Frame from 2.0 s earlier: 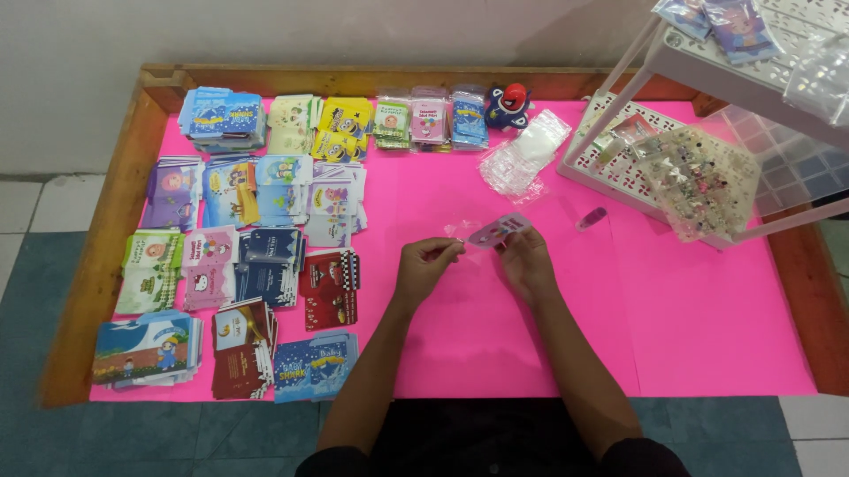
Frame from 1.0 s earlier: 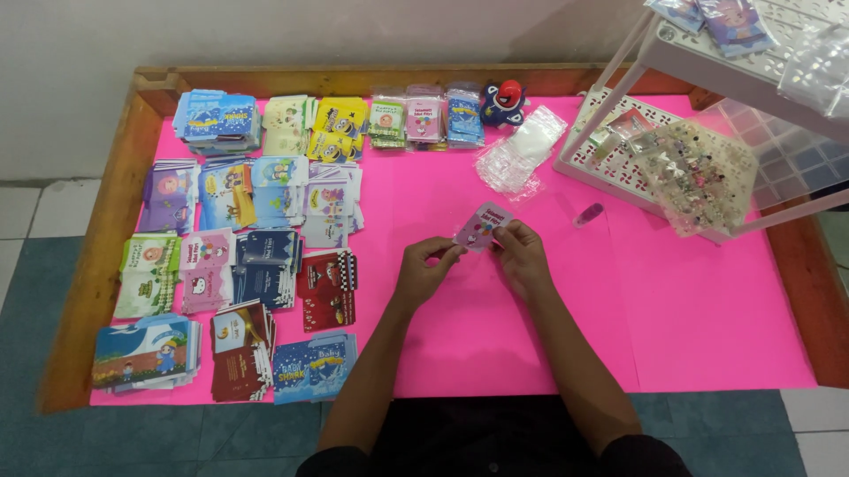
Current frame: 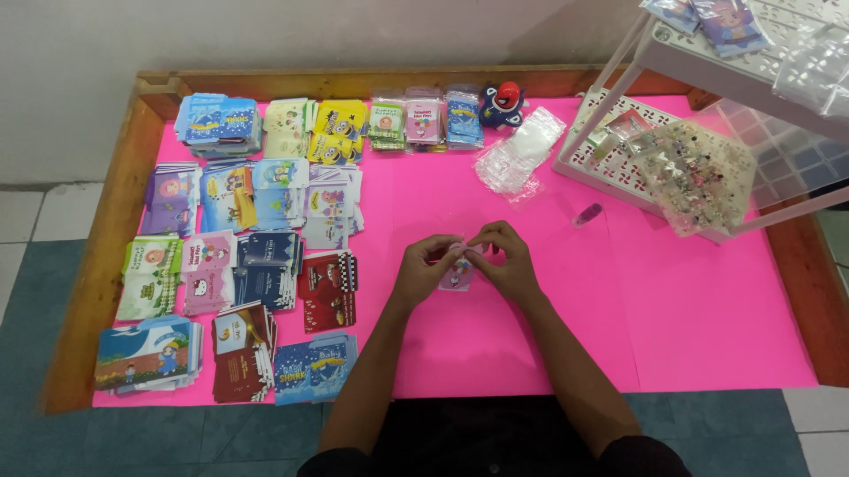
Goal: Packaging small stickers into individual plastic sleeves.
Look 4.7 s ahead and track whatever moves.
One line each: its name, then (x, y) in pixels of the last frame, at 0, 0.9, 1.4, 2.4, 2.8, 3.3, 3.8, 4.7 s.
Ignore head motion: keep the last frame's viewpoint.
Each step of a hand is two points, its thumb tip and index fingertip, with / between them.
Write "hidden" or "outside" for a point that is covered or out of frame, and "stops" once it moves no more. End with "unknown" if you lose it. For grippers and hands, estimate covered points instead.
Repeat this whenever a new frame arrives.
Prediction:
pink Hello Kitty envelope: (458, 268) (449, 196) (415, 118) stops
clear plastic sleeve: (458, 266) (449, 193) (414, 115) stops
blue Baby Shark envelope: (313, 370) (313, 370) (313, 370) (313, 370) (313, 370) (313, 370) (291, 394) (315, 368)
stack of blue Baby Shark envelopes: (316, 370) (316, 370) (316, 370) (316, 370) (316, 370) (316, 370) (299, 389) (314, 370)
left hand: (461, 252)/(463, 240) (423, 231)/(427, 227) (427, 233)/(432, 231) (442, 246)/(446, 244) (439, 245)/(443, 244) (435, 242)/(435, 242) (342, 235)/(344, 230) (401, 239)/(413, 234)
right hand: (465, 255)/(468, 243) (461, 212)/(465, 204) (424, 129)/(434, 120) (455, 248)/(449, 243) (455, 249)/(450, 244) (452, 248)/(447, 244) (445, 261)/(441, 254) (356, 358)/(362, 352)

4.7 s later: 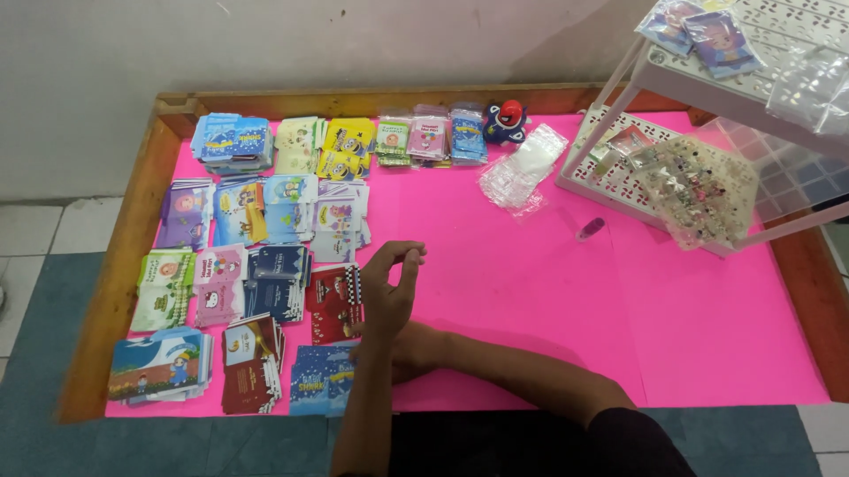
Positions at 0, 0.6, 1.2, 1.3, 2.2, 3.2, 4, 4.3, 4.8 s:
blue Baby Shark envelope: (326, 379) (405, 284) (467, 265) (465, 263) (445, 252) (444, 252) (472, 265) (472, 263) (472, 257)
left hand: (412, 251)/(423, 247) (367, 240)/(377, 228) (455, 247)/(453, 241) (455, 246)/(447, 235) (467, 271)/(458, 268) (472, 273)/(463, 263) (447, 271)/(455, 269) (440, 266)/(456, 256) (463, 273)/(452, 238)
right hand: (368, 369)/(373, 363) (436, 272)/(429, 271) (491, 253)/(483, 244) (490, 256)/(484, 250) (477, 267)/(475, 256) (480, 269)/(482, 233) (479, 289)/(473, 271) (470, 290)/(471, 280) (469, 273)/(468, 262)

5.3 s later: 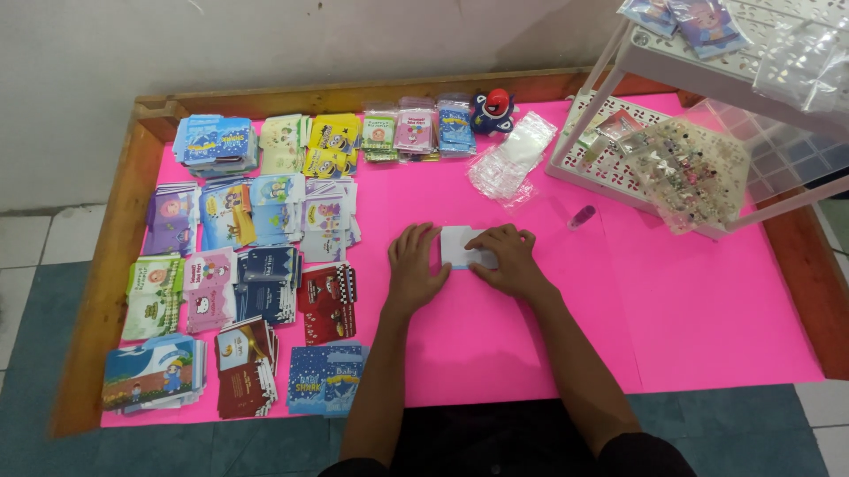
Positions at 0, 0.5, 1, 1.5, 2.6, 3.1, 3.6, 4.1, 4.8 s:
blue Baby Shark envelope: (468, 248) (467, 248) (469, 243) (457, 235) (452, 252) stops
purple and white glue pen: (581, 217) (581, 217) (581, 217) (581, 217) (583, 215) (486, 248) (468, 268) (473, 266) (486, 250)
left hand: (449, 266)/(441, 231) (449, 264)/(445, 253) (453, 266)/(447, 253) (460, 262)/(448, 256) (437, 247)/(434, 242) (431, 250)/(429, 241) stops
right hand: (472, 268)/(470, 249) (471, 266)/(469, 248) (481, 258)/(476, 240) (472, 241)/(474, 223) (568, 214)/(588, 211) (483, 256)/(482, 239) (462, 276)/(463, 261) (464, 276)/(467, 261) (478, 255)/(484, 246)

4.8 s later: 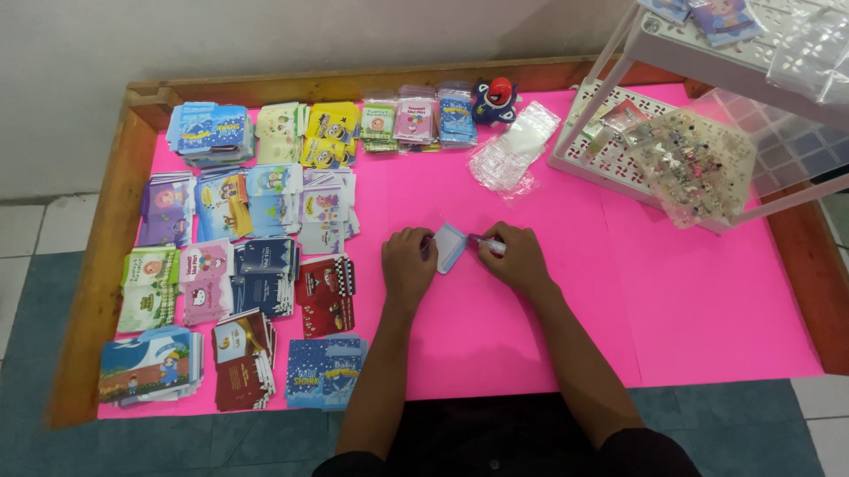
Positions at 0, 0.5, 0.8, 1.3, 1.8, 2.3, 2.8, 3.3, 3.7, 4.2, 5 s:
purple and white glue pen: (488, 244) (489, 244) (472, 235) (488, 242) (481, 245) (468, 227) (570, 203) (568, 206) stops
left hand: (430, 243)/(431, 237) (432, 243)/(432, 238) (434, 246)/(434, 239) (433, 242)/(433, 238) (432, 241)/(433, 238) (433, 242)/(434, 237) (461, 260)/(457, 232) (459, 255)/(458, 249) (453, 255)/(463, 249) (444, 259)/(444, 246) (456, 247)/(454, 248)
right hand: (479, 249)/(486, 240) (480, 248)/(483, 237) (465, 242)/(470, 230) (480, 245)/(484, 240) (474, 252)/(477, 243) (459, 231)/(461, 218) (555, 208)/(571, 196) (552, 211)/(567, 195) (477, 239)/(476, 224) (470, 258)/(463, 228) (472, 247)/(472, 241)

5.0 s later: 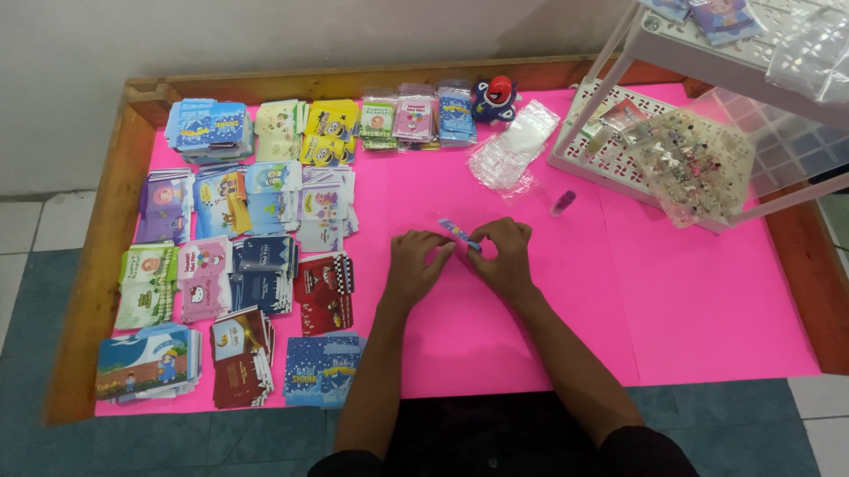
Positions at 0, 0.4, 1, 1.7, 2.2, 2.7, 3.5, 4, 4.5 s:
blue Baby Shark envelope: (459, 235) (441, 232) (448, 235) (446, 232) (457, 243) (453, 237) (456, 252) (468, 243) (478, 219)
clear plastic sleeve: hidden hidden hidden hidden (460, 198) (452, 210) (436, 223) (433, 228) (460, 247)
left hand: (455, 245)/(453, 246) (439, 237)/(439, 248) (444, 239)/(441, 246) (440, 238)/(440, 247) (454, 243)/(450, 241) (451, 240)/(449, 244) (432, 236)/(415, 207) (430, 232)/(433, 226) (461, 249)/(462, 243)
right hand: (471, 245)/(471, 239) (447, 257)/(450, 245) (464, 237)/(465, 229) (503, 161)/(512, 160) (466, 198)/(464, 205) (463, 239)/(471, 222) (460, 252)/(468, 252) (469, 246)/(474, 245) (489, 226)/(495, 230)

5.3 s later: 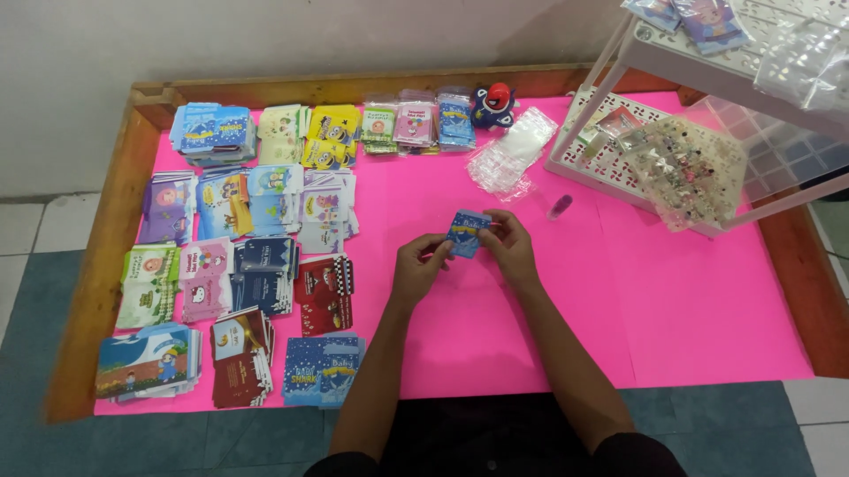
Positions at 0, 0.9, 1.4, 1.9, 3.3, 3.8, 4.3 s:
blue Baby Shark envelope: (467, 233) (460, 250) (455, 228) (456, 124) stops
clear plastic sleeve: (459, 257) (460, 249) (455, 225) (457, 117) stops
left hand: (449, 245)/(453, 241) (452, 248)/(452, 243) (432, 231)/(437, 225) (440, 238)/(443, 234) (447, 238)/(451, 236) (450, 246)/(453, 242) (446, 244)/(447, 244)
right hand: (476, 233)/(483, 213) (474, 242)/(476, 230) (466, 237)/(469, 230) (463, 134)/(465, 119) (467, 238)/(459, 229) (461, 245)/(453, 239) (459, 249)/(453, 242)

